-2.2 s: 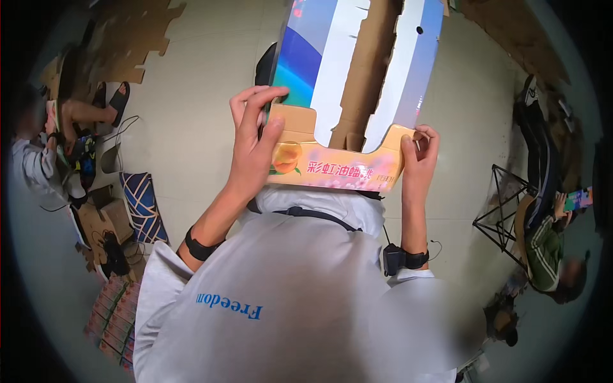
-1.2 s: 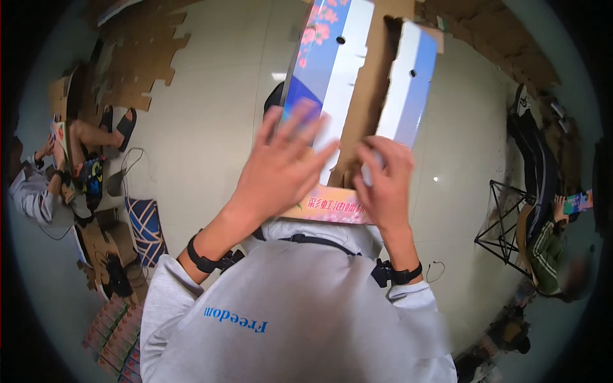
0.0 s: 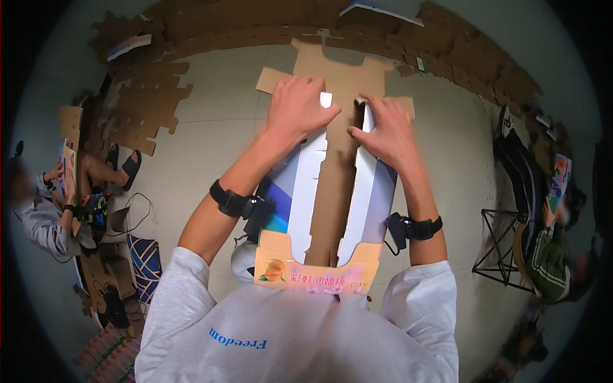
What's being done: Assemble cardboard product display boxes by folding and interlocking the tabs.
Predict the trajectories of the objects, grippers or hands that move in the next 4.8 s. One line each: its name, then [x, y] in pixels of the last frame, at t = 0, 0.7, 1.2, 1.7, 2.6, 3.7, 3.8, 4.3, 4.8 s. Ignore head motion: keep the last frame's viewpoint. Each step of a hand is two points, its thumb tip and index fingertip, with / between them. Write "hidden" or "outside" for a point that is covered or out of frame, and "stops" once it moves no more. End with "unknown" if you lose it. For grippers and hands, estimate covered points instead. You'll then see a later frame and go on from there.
colorful peach-print display box: [330, 177] [330, 180] [331, 193] [332, 193] [328, 191] [330, 181] [332, 185] [415, 196] hidden
left hand: [334, 106]/[321, 87] [269, 98]/[283, 100] [253, 77]/[273, 75] [295, 106]/[308, 99] [294, 106]/[299, 93] unknown
right hand: [358, 121]/[366, 98] [399, 123]/[391, 119] [435, 95]/[411, 108] [395, 113]/[388, 113] [392, 115]/[392, 112] [362, 227]/[381, 199] [364, 230]/[382, 203] [425, 227]/[417, 219] [367, 282]/[372, 277]

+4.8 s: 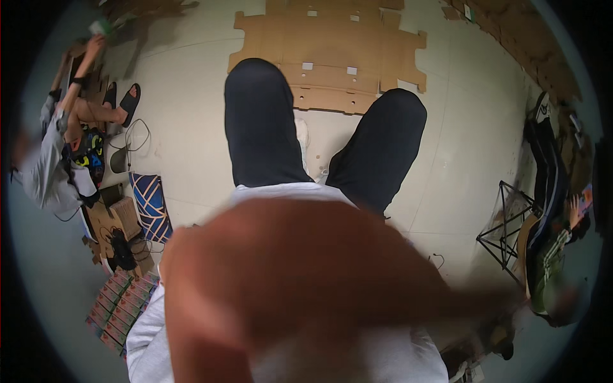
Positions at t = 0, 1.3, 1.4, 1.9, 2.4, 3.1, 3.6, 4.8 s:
colorful peach-print display box: [330, 50] [321, 32] [321, 29] [315, 47] [366, 167] [312, 164] [328, 164] [334, 136]
left hand: [339, 321]/[412, 361] [224, 153]/[229, 147] [222, 147]/[226, 144] [319, 108]/[326, 85] [206, 160]/[217, 164] [231, 149]/[229, 127] [261, 170]/[270, 153] [298, 155]/[290, 140]
right hand: [377, 227]/[382, 222] [389, 109]/[390, 113] [387, 98]/[386, 103] [350, 143]/[345, 160] [454, 164]/[448, 152] [384, 176]/[393, 163] [390, 189]/[418, 176] [402, 188]/[403, 177]

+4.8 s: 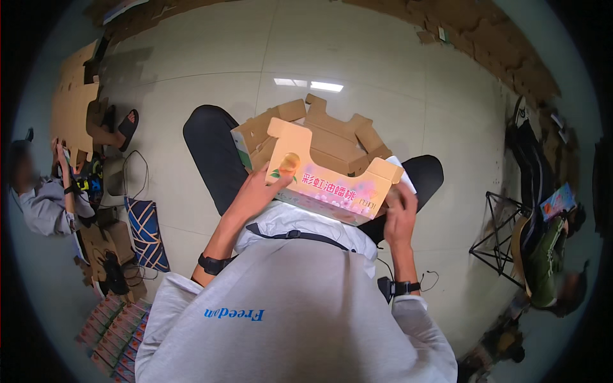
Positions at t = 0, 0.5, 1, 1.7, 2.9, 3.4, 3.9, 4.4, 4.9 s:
colorful peach-print display box: [321, 161] [324, 163] [316, 158] [325, 157] [335, 162] [335, 160] [314, 140] [335, 152] [341, 147]
left hand: [289, 180]/[281, 167] [289, 205]/[285, 180] [292, 194]/[275, 180] [300, 183]/[283, 161] [245, 124]/[241, 109] [266, 118]/[265, 94] [247, 168]/[230, 135] [282, 238]/[299, 230] [270, 256]/[287, 229]
right hand: [386, 205]/[386, 195] [396, 186]/[404, 171] [342, 196]/[342, 193] [358, 224]/[361, 192] [342, 219]/[372, 194] [339, 219]/[370, 194] [364, 217]/[370, 202] [363, 227]/[357, 227] [358, 241]/[367, 226]

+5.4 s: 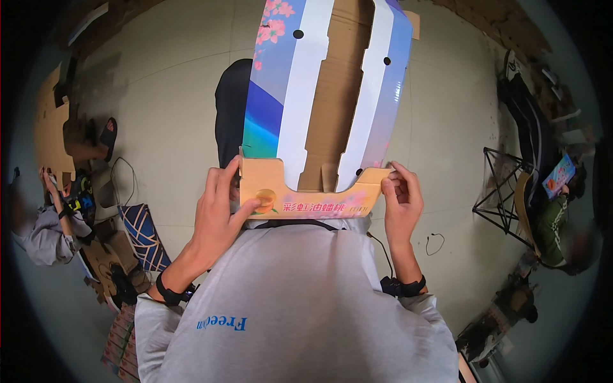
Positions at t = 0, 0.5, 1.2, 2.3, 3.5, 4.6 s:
colorful peach-print display box: [326, 110] [325, 107] [338, 103] [315, 89] [315, 96] [315, 117]
left hand: [252, 202]/[236, 163] [259, 169]/[243, 168] [270, 137]/[264, 107] [309, 167]/[305, 153] outside [258, 15]/outside
right hand: [385, 181]/[389, 167] [388, 172]/[389, 158] [385, 158]/[391, 145] [371, 114]/[370, 103] [397, 21]/[380, 18] [408, 35]/[396, 27]

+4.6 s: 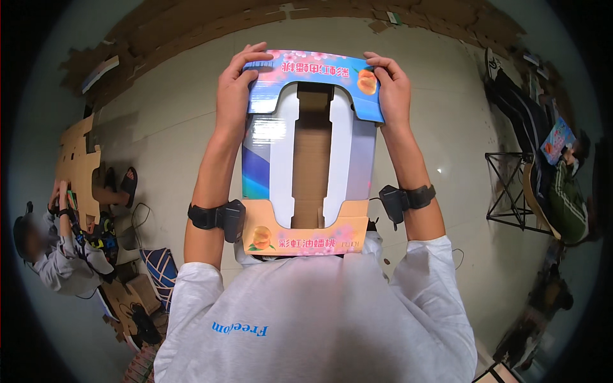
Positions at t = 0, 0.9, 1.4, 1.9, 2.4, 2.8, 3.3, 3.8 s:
colorful peach-print display box: [311, 153] [319, 156] [401, 193] [404, 208] [442, 97] stops
left hand: [254, 76]/[272, 60] [273, 119]/[263, 93] [270, 180]/[274, 173] [247, 186]/[249, 185] [270, 186]/[271, 184] [254, 196]/[254, 196] [312, 238]/[311, 238] [320, 232]/[318, 229]
right hand: [377, 68]/[366, 64] [374, 111]/[362, 108] [420, 212]/[414, 211] [407, 215]/[400, 214] [351, 92]/[345, 81] [290, 180]/[288, 178] [296, 179]/[297, 176] [288, 195]/[287, 189]

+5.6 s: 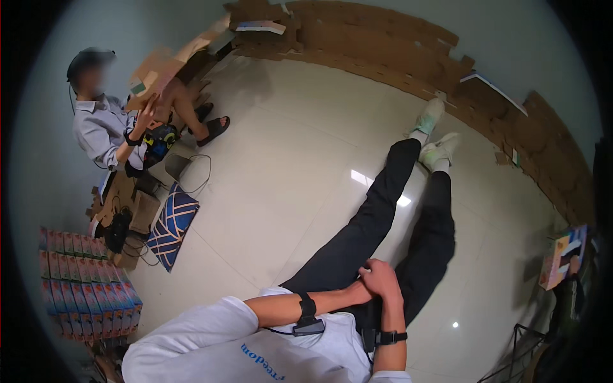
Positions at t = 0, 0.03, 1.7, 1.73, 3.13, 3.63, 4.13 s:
die-cut peach-print cardboard box blank: [172, 65] [172, 65] [336, 139] [338, 139] [376, 205] [378, 212] [385, 213]
left hand: [375, 291]/[382, 285] [376, 287]/[383, 282] [333, 200]/[336, 205] [337, 199]/[341, 204] [439, 347]/[416, 358] [326, 308]/[328, 305] [333, 264]/[346, 238]
right hand: [362, 271]/[367, 267] [363, 268]/[367, 265] [372, 240]/[365, 250] [372, 240]/[365, 250] [390, 285]/[402, 278] [392, 294]/[400, 287] [400, 298]/[404, 294]

